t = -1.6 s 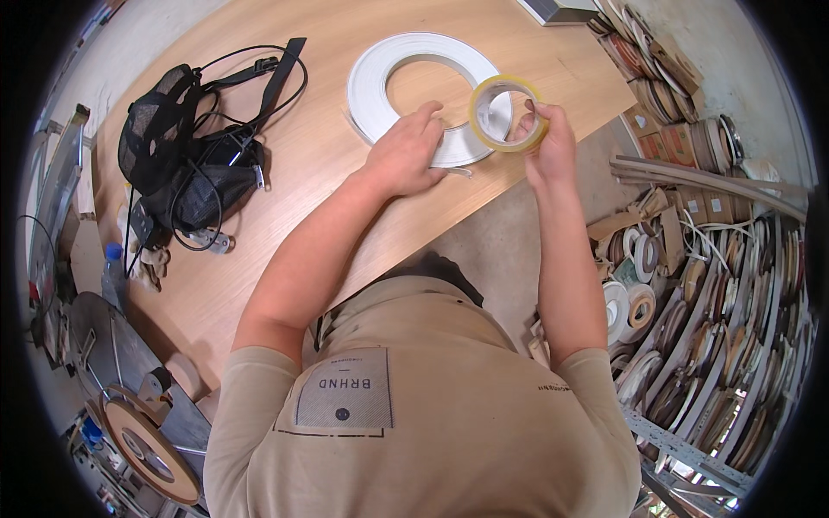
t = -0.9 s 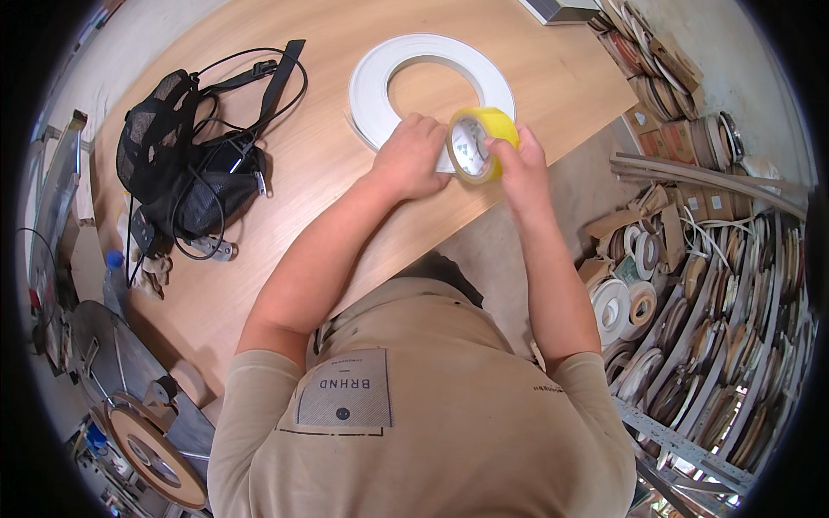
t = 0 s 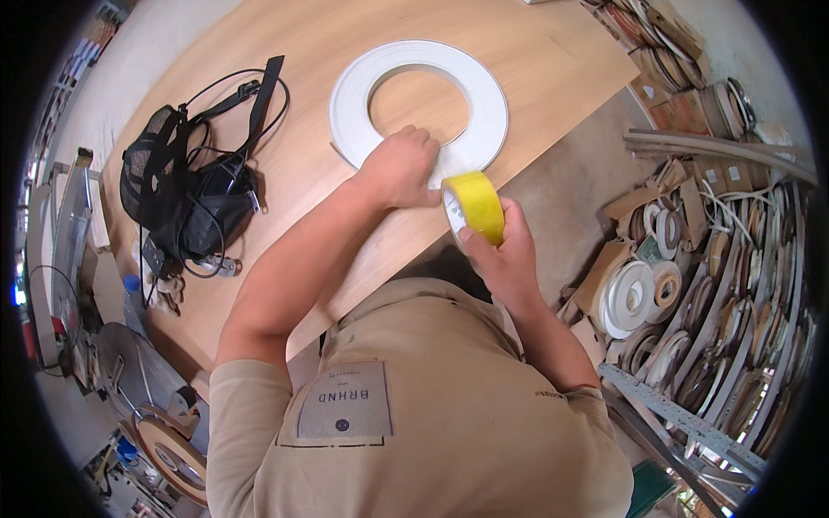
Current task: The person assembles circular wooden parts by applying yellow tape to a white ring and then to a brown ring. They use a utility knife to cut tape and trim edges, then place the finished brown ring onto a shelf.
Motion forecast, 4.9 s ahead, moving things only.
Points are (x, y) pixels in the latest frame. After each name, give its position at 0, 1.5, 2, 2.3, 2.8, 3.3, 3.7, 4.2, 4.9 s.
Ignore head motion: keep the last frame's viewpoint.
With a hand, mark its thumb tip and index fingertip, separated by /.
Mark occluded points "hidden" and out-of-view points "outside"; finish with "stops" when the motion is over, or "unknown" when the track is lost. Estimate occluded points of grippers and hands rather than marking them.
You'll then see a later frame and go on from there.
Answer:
white edge banding roll: (418, 109) (441, 135) (441, 134) (441, 134) (440, 131) (440, 131) (450, 105) (441, 106) (427, 117)
yellow tape roll: (473, 210) (421, 117) (438, 109) (458, 123) (487, 254) (471, 254) (472, 185) (433, 102) (462, 133)
left hand: (431, 189)/(429, 148) (445, 220)/(450, 168) (447, 218)/(457, 169) (448, 220)/(453, 176) (445, 214)/(461, 169) (443, 214)/(460, 170) (451, 172)/(461, 128) (441, 176)/(456, 131) (443, 196)/(427, 144)
right hand: (463, 227)/(482, 206) (455, 179)/(467, 139) (426, 129)/(450, 90) (453, 145)/(470, 115) (468, 286)/(493, 267) (469, 279)/(475, 263) (473, 201)/(469, 177) (449, 154)/(446, 127) (452, 151)/(483, 108)

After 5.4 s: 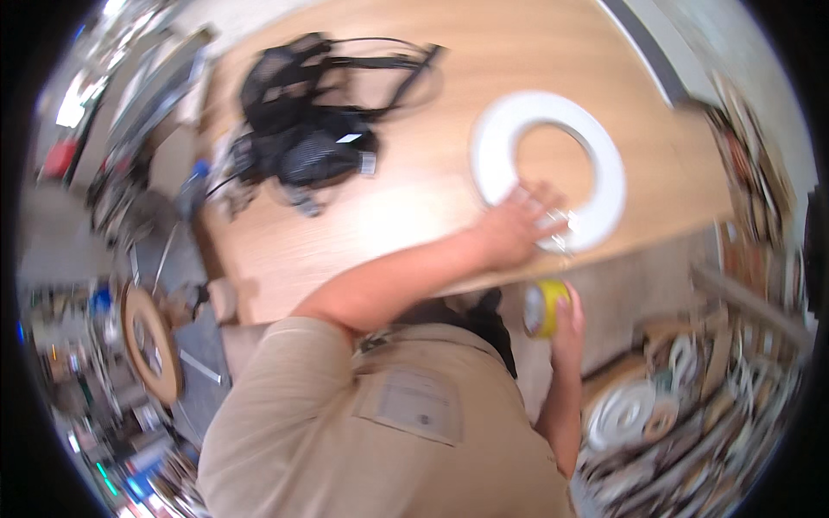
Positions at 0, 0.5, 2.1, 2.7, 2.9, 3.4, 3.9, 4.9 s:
white edge banding roll: (548, 171) (554, 189) stops
yellow tape roll: (547, 308) (550, 304) (552, 314) (566, 326) (607, 329) (609, 341) (552, 347) (513, 324)
metal utility knife: hidden hidden (536, 282) (509, 308) (500, 317) (358, 229) (365, 250) (365, 250)
left hand: (537, 247)/(564, 221) (452, 239)/(457, 227) (522, 297)/(529, 287) (474, 310)/(471, 307) (489, 324)/(490, 315) (355, 247)/(342, 229) (534, 341)/(543, 299) (471, 333)/(477, 307)
right hand: (560, 300)/(564, 281) (571, 283)/(566, 274) (553, 278)/(546, 282) (559, 296)/(555, 296) (604, 302)/(603, 302) (612, 320)/(608, 320) (532, 320)/(529, 317) (505, 349)/(495, 294)

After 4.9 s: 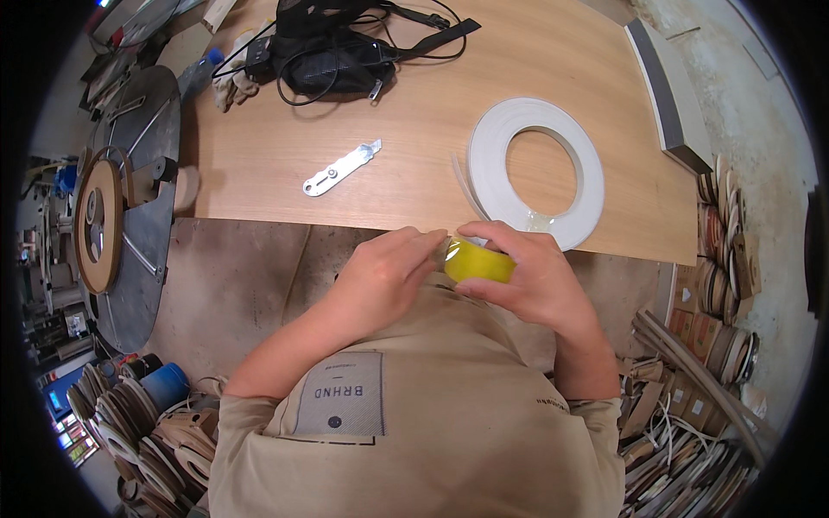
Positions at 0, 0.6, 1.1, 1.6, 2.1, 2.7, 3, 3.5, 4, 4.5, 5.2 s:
white edge banding roll: (535, 174) (535, 174) (535, 174) (536, 172) (535, 173) (631, 329) (650, 390) (645, 395) (626, 442) (625, 436) (626, 498)
yellow tape roll: (477, 262) (315, 163) (260, 155) stops
left hand: (429, 266)/(444, 238) (274, 177)/(272, 181) (310, 216)/(301, 197) (522, 253)/(538, 209) (519, 239)/(538, 199) (648, 360)/(652, 334) (649, 402)/(656, 388) (651, 409)/(638, 404) (647, 423)/(622, 429) (643, 444)/(626, 441) (640, 378)/(635, 376)
right hand: (461, 288)/(465, 229) (318, 206)/(306, 178) (372, 234)/(358, 208) (487, 332)/(495, 323) (535, 379)/(540, 375) (639, 401)/(655, 399) (647, 423)/(674, 399) (632, 416)/(656, 396) (626, 464)/(630, 441) (633, 441)/(626, 426) (629, 482)/(623, 490)

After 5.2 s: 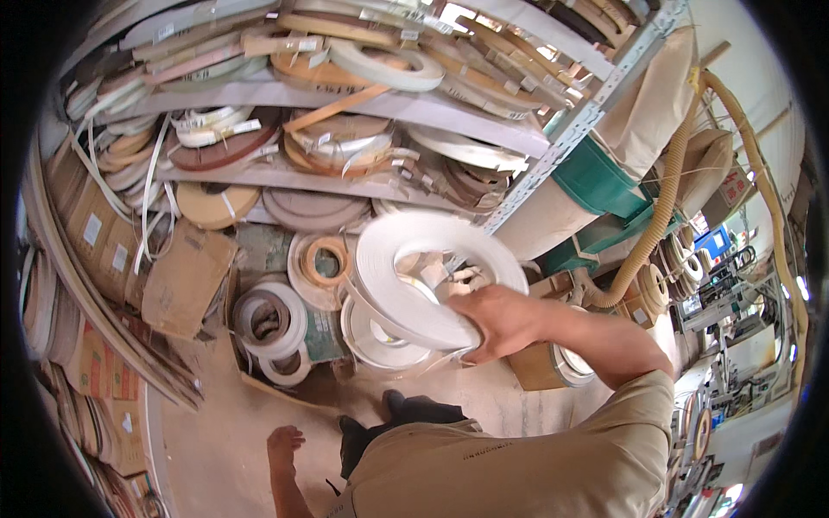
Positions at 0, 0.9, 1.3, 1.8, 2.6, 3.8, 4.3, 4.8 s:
white edge banding roll: (438, 280) (566, 80) (552, 65) (535, 64) (487, 39) hidden hidden hidden
left hand: (288, 428)/(295, 429) (328, 349)/(331, 357) (391, 308)/(390, 312) (392, 340)/(386, 343) (391, 365)/(382, 372) (562, 417)/(561, 410) (619, 459)/(620, 454) (684, 417)/(686, 415)
right hand: (470, 356)/(450, 315) (591, 139)/(577, 106) (577, 108)/(563, 85) (567, 109)/(553, 71) (527, 62)/(530, 44) (582, 508)/(602, 500) outside (669, 480)/(674, 476)

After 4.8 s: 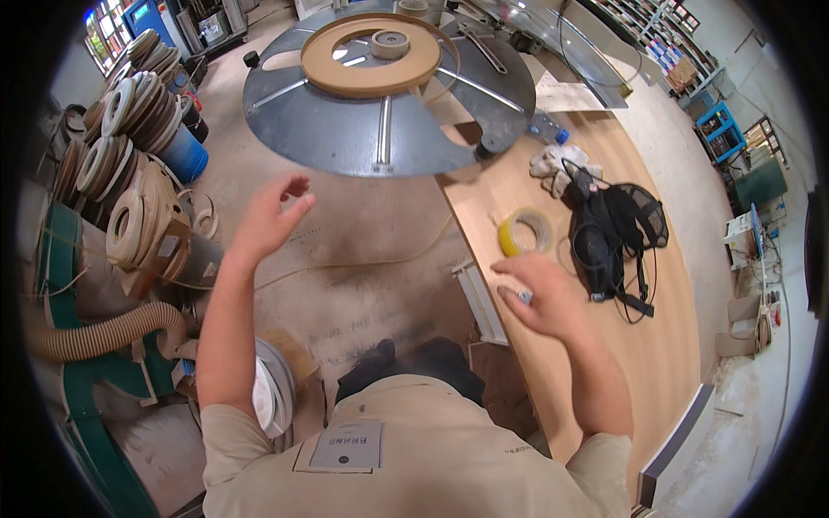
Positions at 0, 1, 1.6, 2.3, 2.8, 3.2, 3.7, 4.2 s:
brown edge banding roll: (370, 54) (375, 63) (373, 54) (484, 101) (567, 411) (572, 434) (596, 423) (597, 422)
left hand: (309, 201)/(304, 182) (326, 57)/(320, 70) (332, 44)/(334, 52) (394, 57)/(402, 59) (586, 339)/(576, 335) (607, 387)/(593, 382) (605, 372)/(617, 359) (581, 392)/(609, 372)
right hand: (507, 290)/(500, 268) (438, 81)/(450, 89) (429, 76)/(434, 81) (533, 202)/(548, 182) (538, 473)/(554, 462) (542, 478)/(548, 477) (526, 482)/(543, 488) (521, 483)/(528, 492)

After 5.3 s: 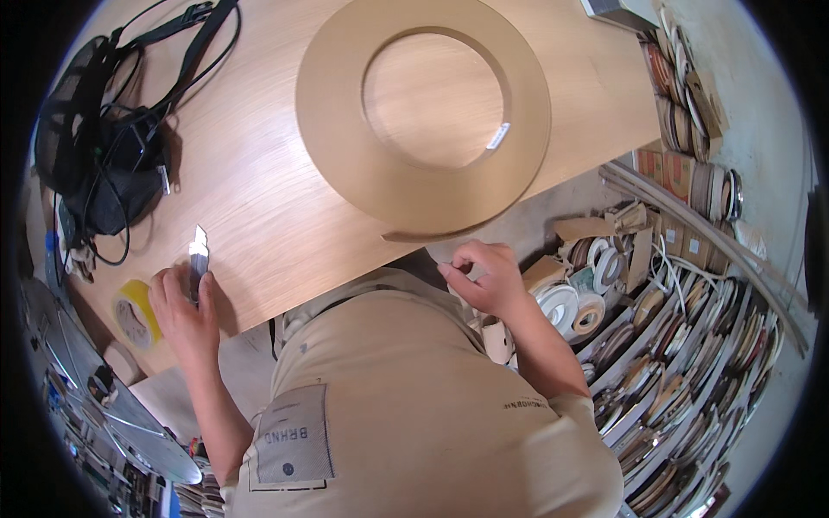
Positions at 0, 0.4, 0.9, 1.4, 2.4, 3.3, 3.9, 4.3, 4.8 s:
metal utility knife: (198, 263) (201, 265) (514, 193) (576, 183) (569, 189) (573, 204) (570, 157) (541, 155) (529, 143)
left hand: (202, 278)/(182, 269) (208, 265)/(201, 272) (500, 192)/(486, 199) (547, 179)/(533, 196) (555, 203)/(544, 201) (556, 215)/(535, 225) (464, 165)/(450, 162) (452, 167)/(447, 165) (458, 163)/(451, 165)
right hand: (441, 267)/(459, 266) (430, 258)/(445, 255) (507, 232)/(479, 228) (547, 212)/(532, 220) (543, 207)/(533, 186) (555, 214)/(559, 192) (560, 185)/(551, 163) (535, 181)/(525, 163) (526, 167)/(514, 152)

